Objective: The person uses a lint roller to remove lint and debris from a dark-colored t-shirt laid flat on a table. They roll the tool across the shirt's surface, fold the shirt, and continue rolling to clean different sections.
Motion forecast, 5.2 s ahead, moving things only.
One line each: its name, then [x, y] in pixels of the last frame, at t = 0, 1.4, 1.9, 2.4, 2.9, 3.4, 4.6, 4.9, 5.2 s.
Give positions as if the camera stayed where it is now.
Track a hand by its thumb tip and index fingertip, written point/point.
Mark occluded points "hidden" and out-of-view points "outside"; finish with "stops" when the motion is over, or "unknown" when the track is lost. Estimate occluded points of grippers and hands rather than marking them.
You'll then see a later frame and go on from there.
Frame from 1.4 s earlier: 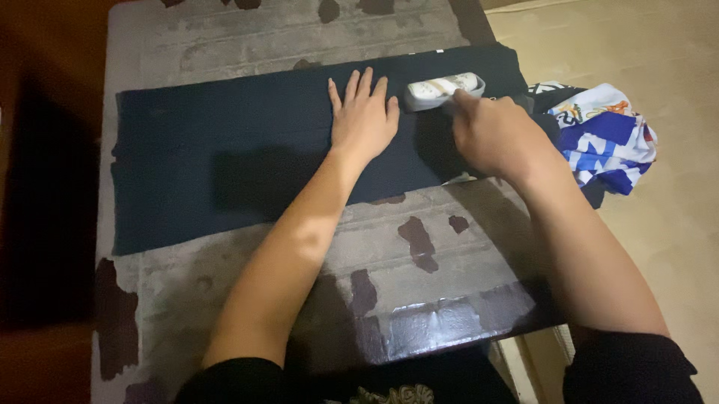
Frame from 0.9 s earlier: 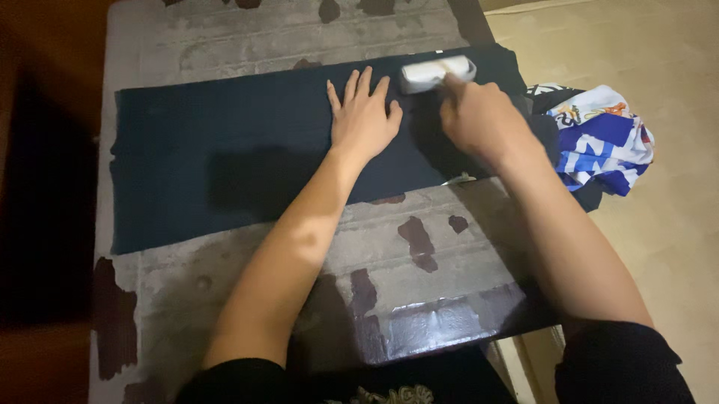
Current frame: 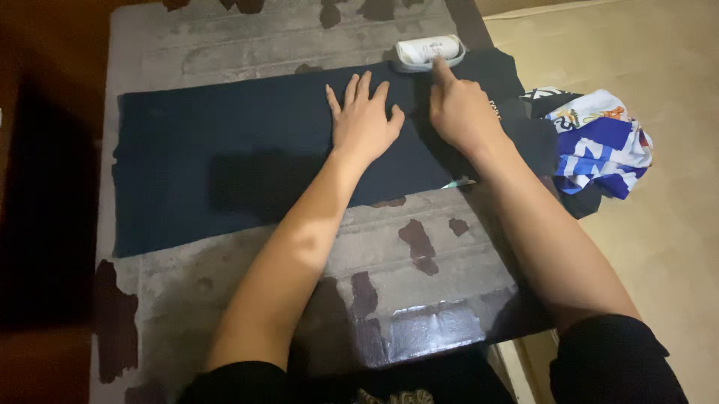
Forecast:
white lint roller: [431, 56] [444, 93] [403, 93] [408, 101] [407, 91] [397, 64] [405, 91] [409, 100] [410, 100]
left hand: [396, 110]/[382, 83] [394, 105]/[383, 80] [350, 81]/[337, 65] [357, 110]/[334, 76] [359, 111]/[336, 75] [360, 112]/[335, 75] [358, 113]/[333, 77] [357, 113]/[333, 78] [348, 101]/[328, 74]
right hand: [437, 88]/[438, 61] [453, 109]/[457, 101] [410, 122]/[414, 96] [416, 127]/[420, 115] [417, 118]/[419, 98] [406, 94]/[406, 75] [411, 112]/[413, 104] [419, 118]/[422, 113] [417, 113]/[425, 112]

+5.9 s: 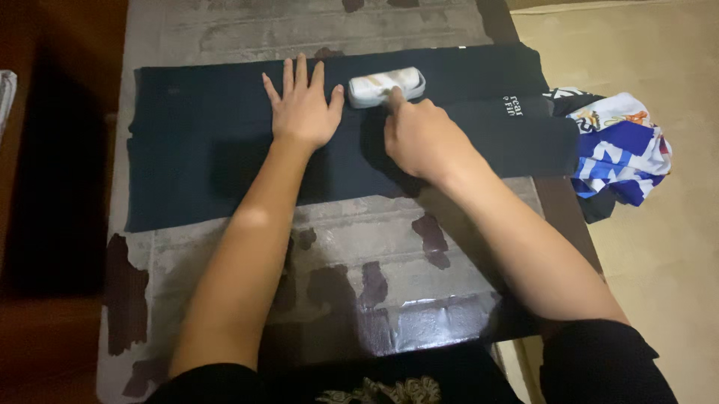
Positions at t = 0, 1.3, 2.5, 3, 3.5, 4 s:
white lint roller: [388, 90] [377, 58] [384, 88] [386, 100] [349, 106] [344, 97]
left hand: [337, 90]/[316, 62] [340, 95]/[316, 63] [338, 95]/[314, 63] [325, 80]/[312, 63] [302, 99]/[280, 72] [305, 104]/[280, 73]
right hand: [391, 121]/[398, 102] [380, 88]/[384, 64] [387, 117]/[395, 110] [389, 122]/[399, 116] [351, 134]/[358, 118] [348, 120]/[354, 108]

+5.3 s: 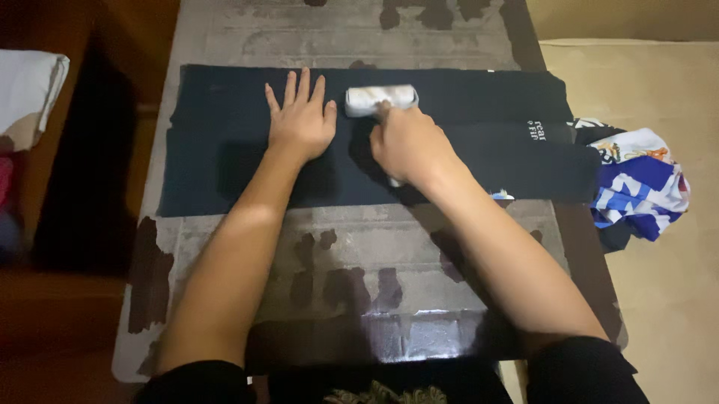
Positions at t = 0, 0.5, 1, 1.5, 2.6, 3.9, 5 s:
white lint roller: [381, 103] [381, 102] [338, 103] [339, 91] [342, 99] [290, 98] [287, 90]
left hand: [331, 106]/[317, 77] [332, 104]/[319, 76] [286, 93]/[275, 71] [296, 101]/[279, 75] [298, 100]/[280, 74] [303, 145]/[281, 107] [293, 120]/[279, 101]
right hand: [380, 129]/[386, 116] [376, 135]/[386, 111] [337, 142]/[347, 107] [334, 129]/[346, 97] [334, 125]/[349, 113] [353, 115]/[356, 98] [339, 153]/[341, 122]

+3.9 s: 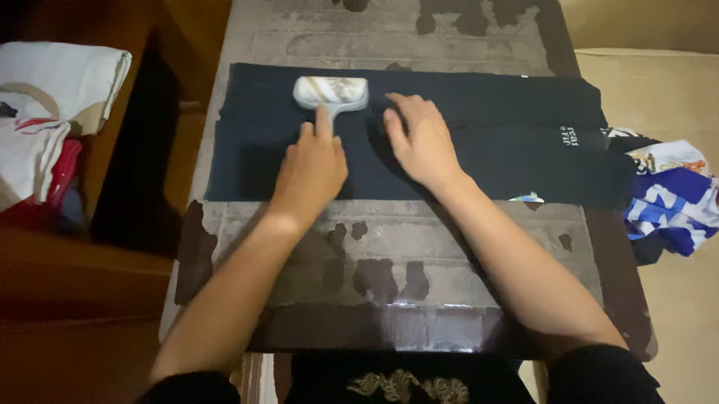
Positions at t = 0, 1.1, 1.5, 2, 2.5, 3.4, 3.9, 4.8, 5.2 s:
white lint roller: [329, 98] [324, 90] [325, 77] [325, 94] [324, 106] [296, 105] [294, 96] [298, 77] [295, 96]
left hand: [338, 143]/[319, 106] [328, 119]/[315, 100] [331, 112]/[315, 85] [330, 124]/[316, 108] [332, 142]/[315, 115] [298, 134]/[290, 121] [290, 126]/[282, 100] [303, 110]/[287, 83] [297, 130]/[286, 108]
right hand: [389, 116]/[391, 100] [371, 153]/[374, 122] stops

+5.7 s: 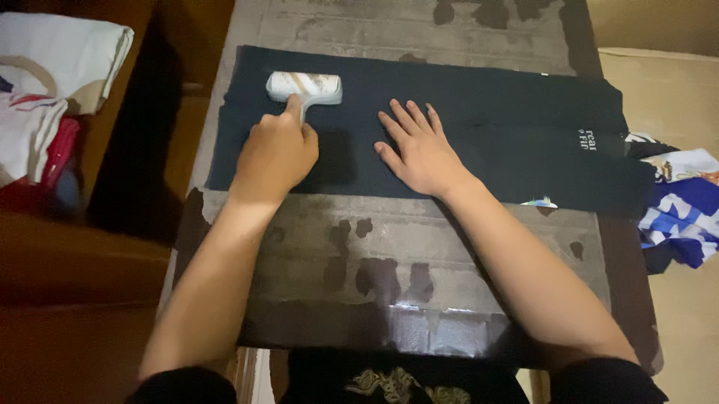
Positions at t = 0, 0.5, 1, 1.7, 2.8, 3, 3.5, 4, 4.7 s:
white lint roller: [303, 92] [294, 97] [248, 96] [256, 71] [256, 65] [252, 76] [250, 92] [323, 71] [427, 90]
left hand: [304, 127]/[293, 99] [291, 124]/[279, 102] [241, 124]/[229, 95] [256, 104]/[242, 72] [258, 99]/[243, 67] [252, 105]/[237, 75] [245, 120]/[235, 92] [314, 114]/[305, 84] [369, 128]/[357, 96]
right hand: [380, 147]/[384, 114] [378, 148]/[383, 114] [379, 148]/[383, 115] [380, 147]/[384, 115] [378, 146]/[383, 113] [379, 146]/[383, 113] [379, 145]/[385, 112] [429, 85]/[438, 54] [436, 72]/[435, 48]

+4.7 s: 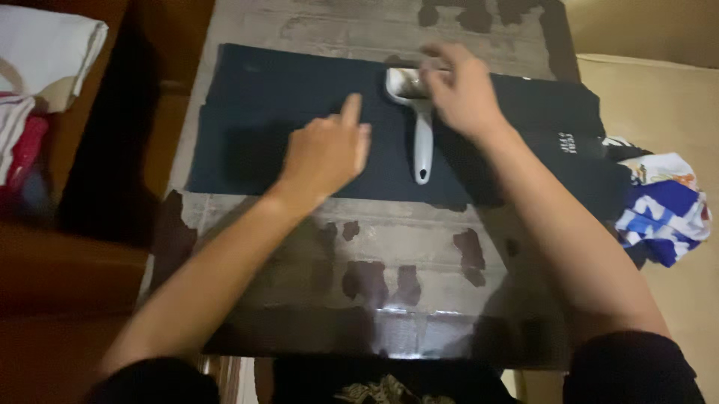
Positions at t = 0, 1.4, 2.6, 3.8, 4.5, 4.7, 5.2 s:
white lint roller: [417, 101] [417, 101] [417, 101] [428, 94] [434, 90] [415, 94] [373, 88]
dark t-shirt: [399, 132] [392, 114] [445, 128] [462, 133] stops
left hand: [364, 129]/[351, 97] [227, 141]/[198, 135] [355, 173]/[346, 150] [373, 94]/[348, 69] [351, 87]/[359, 70] [352, 103]/[349, 73] [317, 92]/[313, 62]
right hand: [431, 73]/[430, 49] [239, 33]/[229, 29] [376, 44]/[365, 33] [418, 118]/[436, 66] [427, 116]/[440, 77] [411, 122]/[413, 92] [366, 108]/[363, 97]

